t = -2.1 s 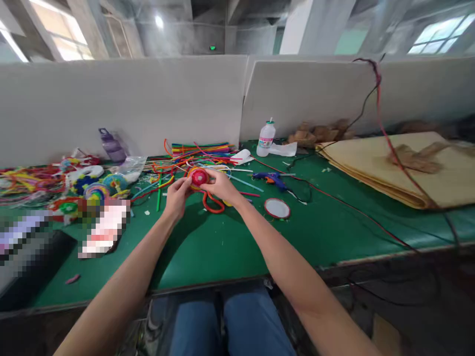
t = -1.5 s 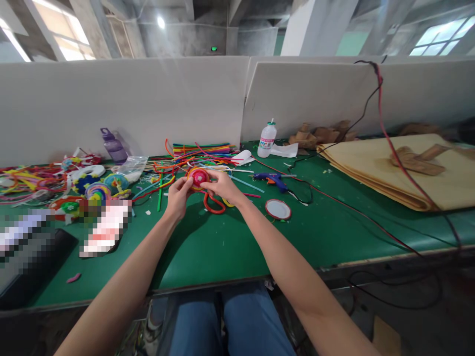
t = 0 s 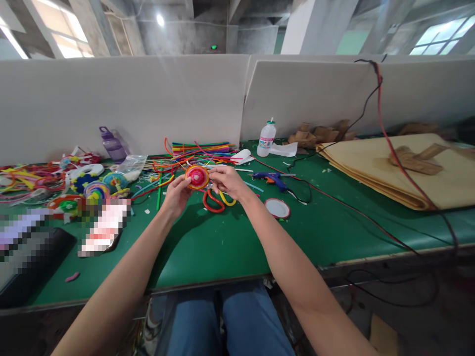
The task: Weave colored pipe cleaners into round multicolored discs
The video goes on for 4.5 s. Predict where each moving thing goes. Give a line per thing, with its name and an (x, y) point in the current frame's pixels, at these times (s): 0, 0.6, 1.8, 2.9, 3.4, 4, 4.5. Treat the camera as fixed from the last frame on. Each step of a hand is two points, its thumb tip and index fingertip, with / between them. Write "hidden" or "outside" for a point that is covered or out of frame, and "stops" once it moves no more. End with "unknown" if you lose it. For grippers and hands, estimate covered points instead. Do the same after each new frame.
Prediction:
left hand: (192, 178)/(191, 180) (196, 182)/(195, 184) (196, 180)/(195, 182) (198, 181)/(193, 167) stops

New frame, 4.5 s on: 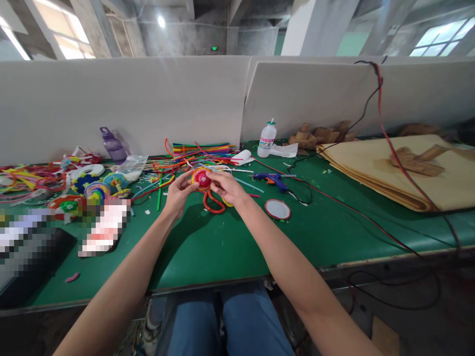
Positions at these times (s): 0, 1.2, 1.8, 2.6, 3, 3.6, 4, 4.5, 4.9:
left hand: (200, 183)/(195, 170) (196, 179)/(196, 173) (193, 177)/(185, 166) (195, 178)/(194, 170) (197, 181)/(195, 174) (197, 181)/(196, 174) (193, 178)/(191, 174) (190, 175)/(190, 173) (189, 175)/(190, 173)
right hand: (204, 172)/(209, 179) (205, 173)/(208, 176) (207, 170)/(213, 173) (201, 178)/(205, 177) (201, 176)/(207, 176) (204, 171)/(208, 175) (200, 180)/(202, 176) stops

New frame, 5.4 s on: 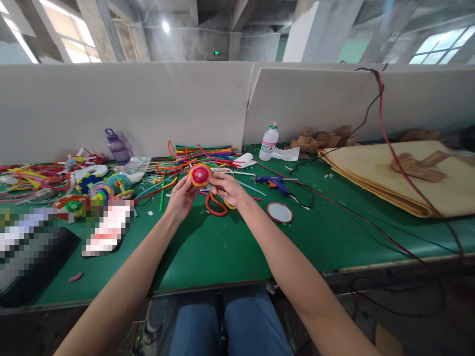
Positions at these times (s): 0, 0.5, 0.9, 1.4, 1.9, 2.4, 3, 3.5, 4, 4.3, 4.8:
red, orange and yellow woven pipe cleaner disc: (200, 175) (203, 169) (197, 177) (195, 179) (202, 182) (204, 188) stops
left hand: (193, 177)/(193, 175) (192, 176)/(190, 169) (184, 172)/(194, 174) (195, 179)/(193, 176) (199, 180)/(200, 179) (201, 183)/(199, 186) (204, 187)/(200, 190) (205, 188)/(205, 190) (205, 187)/(204, 192) (204, 185)/(206, 189) (203, 186)/(203, 187)
right hand: (206, 179)/(209, 179) (210, 172)/(209, 172) (212, 181)/(200, 182) (223, 166)/(231, 144) (206, 180)/(206, 183) (204, 184)/(205, 189) (204, 183)/(204, 190) (205, 183)/(199, 184) (205, 183)/(201, 188) (205, 182)/(201, 187) (205, 183)/(206, 190)

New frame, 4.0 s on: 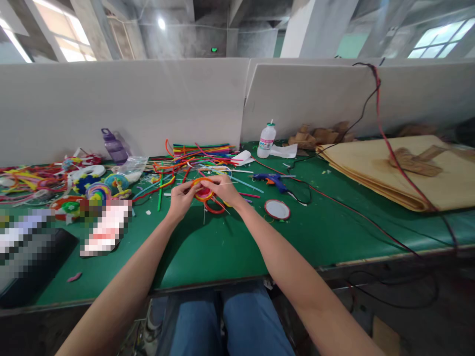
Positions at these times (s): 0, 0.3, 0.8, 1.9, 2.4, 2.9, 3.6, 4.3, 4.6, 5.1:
red, orange and yellow woven pipe cleaner disc: (203, 188) (202, 188) (201, 186) (201, 183) (213, 166) (200, 162) (200, 163) (193, 164) (191, 170) (193, 174)
left hand: (203, 185)/(202, 190) (201, 184)/(203, 188) (200, 184)/(200, 185) (205, 188)/(203, 190) (203, 184)/(211, 187) (198, 183)/(200, 185) (195, 180)/(198, 182) (194, 178)/(199, 174) (197, 181)/(200, 179) (191, 181)/(191, 180)
right hand: (202, 181)/(198, 186) (202, 181)/(198, 185) (202, 181)/(203, 189) (200, 185)/(195, 182) (211, 167)/(212, 169) (210, 172)/(209, 164) (212, 169)/(207, 177) (201, 179)/(196, 182) (196, 186)/(197, 193) (216, 175)/(212, 170)

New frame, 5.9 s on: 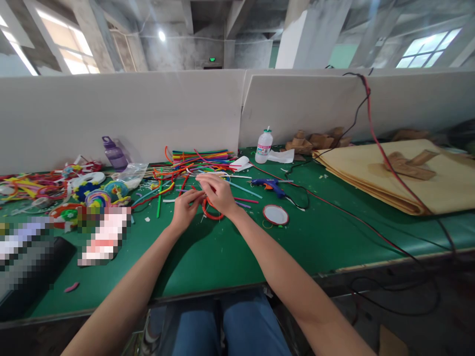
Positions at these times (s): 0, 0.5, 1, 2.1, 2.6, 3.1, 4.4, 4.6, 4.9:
red, orange and yellow woven pipe cleaner disc: (207, 187) (211, 185) (210, 184) (207, 183) (205, 184) (206, 184) (206, 185) (205, 186) (192, 177)
left hand: (204, 196)/(209, 195) (204, 194)/(208, 192) (207, 194)/(210, 194) (204, 194)/(206, 198) (205, 194)/(207, 197) (205, 194)/(208, 199) (202, 198)/(204, 202) (202, 199)/(202, 204) (194, 190)/(195, 190)
right hand: (202, 181)/(191, 181) (211, 168)/(200, 169) (210, 168)/(197, 171) (198, 184)/(192, 167) (203, 177)/(195, 171) (202, 180)/(196, 174) (200, 182)/(199, 183) (197, 183)/(200, 185) (219, 167)/(214, 165)

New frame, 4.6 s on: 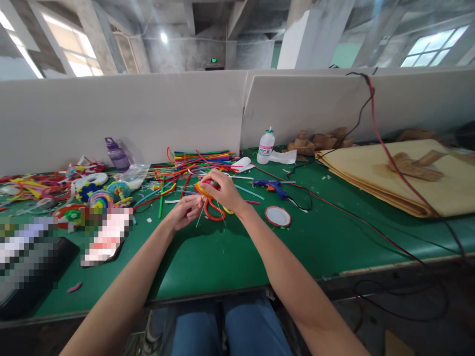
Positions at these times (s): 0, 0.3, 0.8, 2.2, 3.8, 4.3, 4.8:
red, orange and yellow woven pipe cleaner disc: (207, 187) (194, 179) (195, 180) (198, 182) (187, 181) (194, 184) (193, 184)
light blue pipe cleaner: (249, 191) (249, 191) (249, 191) (216, 176) (225, 196) (228, 196) (229, 197)
left hand: (204, 200)/(204, 205) (196, 191)/(197, 191) (198, 191)/(198, 190) (197, 191)/(196, 190) (189, 192)/(190, 193) (189, 187)/(194, 193) (195, 187)/(198, 198)
right hand: (199, 184)/(202, 186) (221, 168)/(215, 166) (239, 188)/(233, 189) (214, 175)/(209, 173) (203, 193)/(205, 198) stops

